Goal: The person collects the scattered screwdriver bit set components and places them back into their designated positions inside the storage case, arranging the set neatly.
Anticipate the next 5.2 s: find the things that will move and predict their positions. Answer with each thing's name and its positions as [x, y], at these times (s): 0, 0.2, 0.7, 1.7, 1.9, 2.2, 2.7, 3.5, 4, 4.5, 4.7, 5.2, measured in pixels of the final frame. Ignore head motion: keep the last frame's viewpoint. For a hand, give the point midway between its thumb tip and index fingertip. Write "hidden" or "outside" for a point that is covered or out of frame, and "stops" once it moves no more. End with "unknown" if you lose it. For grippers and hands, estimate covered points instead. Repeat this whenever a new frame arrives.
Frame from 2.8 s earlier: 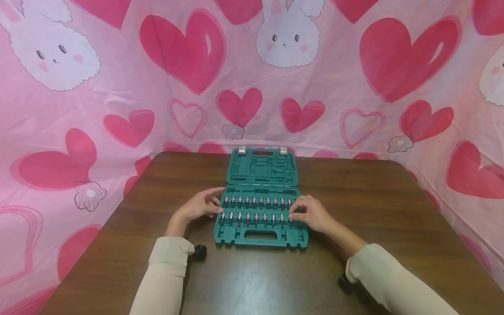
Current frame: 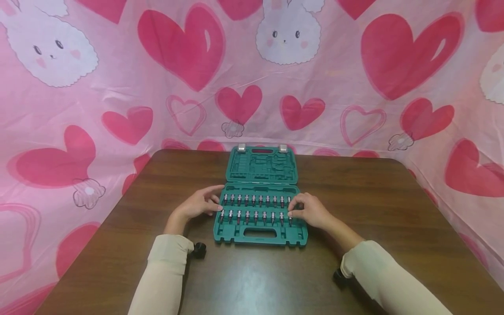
left hand: [222, 198] [222, 197] [222, 198] [227, 185] [227, 182] [228, 181] [230, 177] [228, 169] [225, 160] [222, 145] [222, 142] [223, 138]
right hand: [290, 214] [289, 214] [289, 210] [297, 182] [297, 179] [296, 179] [292, 175] [293, 172] [295, 170] [298, 165] [300, 162] [303, 156]

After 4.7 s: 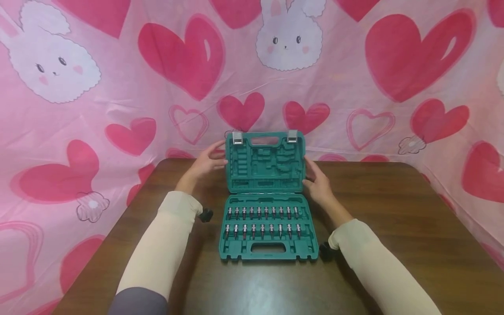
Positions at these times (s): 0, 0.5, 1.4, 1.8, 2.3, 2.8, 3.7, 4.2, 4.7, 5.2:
left hand: [225, 150] [226, 146] [232, 141] [231, 146] [230, 150] [229, 154] [228, 162] [230, 170] [230, 178] [231, 188]
right hand: [305, 168] [308, 162] [310, 148] [311, 147] [311, 150] [310, 152] [307, 158] [304, 165] [301, 174] [300, 184]

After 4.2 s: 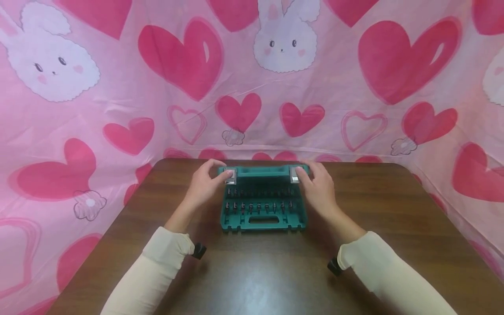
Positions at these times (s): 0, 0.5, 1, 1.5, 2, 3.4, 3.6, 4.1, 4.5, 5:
left hand: [227, 169] [228, 177] [228, 186] [229, 194] [231, 200] [235, 202] [234, 203] [234, 207] [234, 212] [234, 212]
right hand: [299, 165] [297, 173] [295, 183] [295, 191] [294, 197] [293, 206] [292, 207] [290, 208] stops

